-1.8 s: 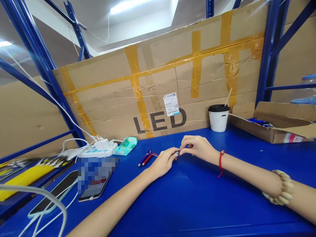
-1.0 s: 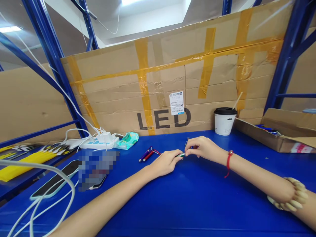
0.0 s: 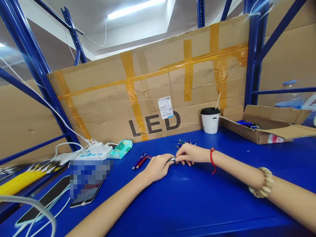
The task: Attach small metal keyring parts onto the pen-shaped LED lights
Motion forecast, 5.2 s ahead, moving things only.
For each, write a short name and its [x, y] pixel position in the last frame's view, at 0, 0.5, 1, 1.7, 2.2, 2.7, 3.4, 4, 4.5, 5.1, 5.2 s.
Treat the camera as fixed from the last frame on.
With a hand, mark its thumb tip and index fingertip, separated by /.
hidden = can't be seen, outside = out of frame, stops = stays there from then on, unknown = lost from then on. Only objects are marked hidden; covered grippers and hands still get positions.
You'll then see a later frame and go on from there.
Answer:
green pen-shaped LED light: [171, 160] [171, 159] [167, 155] [164, 153] [161, 151] [161, 152] [166, 151] [171, 160] [170, 159] [167, 156] [166, 154]
left hand: [173, 161]/[176, 162] [174, 159]/[177, 161] [172, 156]/[170, 157] [168, 153]/[168, 153] [165, 149]/[164, 151] [167, 150]/[165, 153] [169, 151]/[171, 152] [174, 160]/[178, 162] [173, 159]/[175, 163] [172, 156]/[174, 156] [171, 154]/[173, 155]
right hand: [175, 160]/[179, 165] [176, 163]/[182, 164] [172, 160]/[176, 163] [170, 153]/[172, 155] [169, 156]/[168, 153] [169, 150]/[170, 152] [170, 147]/[172, 149] [175, 159]/[176, 159] [174, 159]/[177, 159] [173, 156]/[176, 156] [172, 154]/[174, 150]

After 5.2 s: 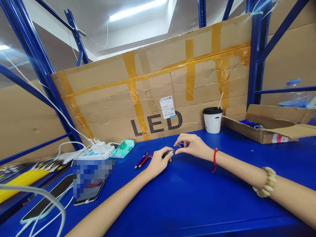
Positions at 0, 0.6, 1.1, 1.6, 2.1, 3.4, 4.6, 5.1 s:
left hand: [173, 153]/[176, 154] [175, 157]/[174, 159] [174, 159]/[172, 161] [173, 157]/[172, 157] [171, 152]/[173, 150] [174, 159]/[176, 154] [170, 150]/[172, 151] [179, 156]/[176, 154]
right hand: [175, 153]/[176, 149] [175, 154]/[177, 156] [175, 156]/[176, 156] [174, 154]/[174, 156] [173, 153]/[173, 150] [175, 157]/[178, 158] [190, 134]/[191, 136] [195, 142]/[195, 144]

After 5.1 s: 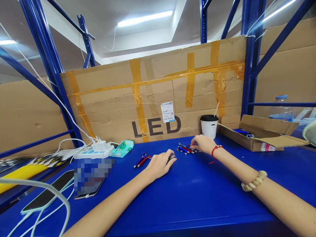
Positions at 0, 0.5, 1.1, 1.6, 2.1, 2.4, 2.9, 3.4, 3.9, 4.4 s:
green pen-shaped LED light: [170, 157] [172, 161] [175, 167] [174, 167] [171, 160] [170, 161] [170, 161] [169, 158] [167, 153] [168, 153]
left hand: [176, 158]/[174, 156] [177, 162]/[174, 159] [180, 169]/[175, 166] [179, 168]/[171, 169] [173, 160]/[167, 165] [173, 160]/[168, 165] [173, 160]/[166, 167] [175, 158]/[167, 160] [170, 154]/[167, 154] [171, 156]/[169, 156]
right hand: [192, 146]/[192, 148] [178, 153]/[173, 149] [177, 154]/[174, 151] [174, 160]/[176, 160] [174, 160]/[175, 162] [173, 161]/[174, 163] [174, 160]/[173, 162] [176, 151]/[174, 152] [171, 148]/[171, 148] [170, 152]/[171, 152]

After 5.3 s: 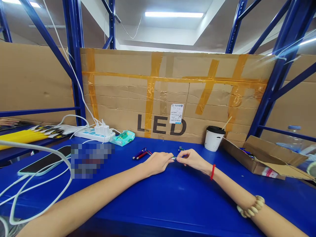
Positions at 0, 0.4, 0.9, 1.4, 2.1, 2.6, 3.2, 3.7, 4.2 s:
left hand: [173, 161]/[172, 161] [173, 160]/[170, 161] [173, 156]/[177, 152] [171, 155]/[171, 153] [171, 156]/[172, 155] [172, 155]/[172, 155] [172, 157]/[172, 157] [173, 161]/[175, 161] [172, 160]/[175, 159]
right hand: [175, 159]/[178, 162] [173, 158]/[176, 162] [173, 153]/[176, 158] [172, 153]/[174, 154] [173, 154]/[173, 154] [174, 154]/[174, 154] [174, 154]/[175, 155] [176, 158]/[177, 160] [174, 158]/[176, 162]

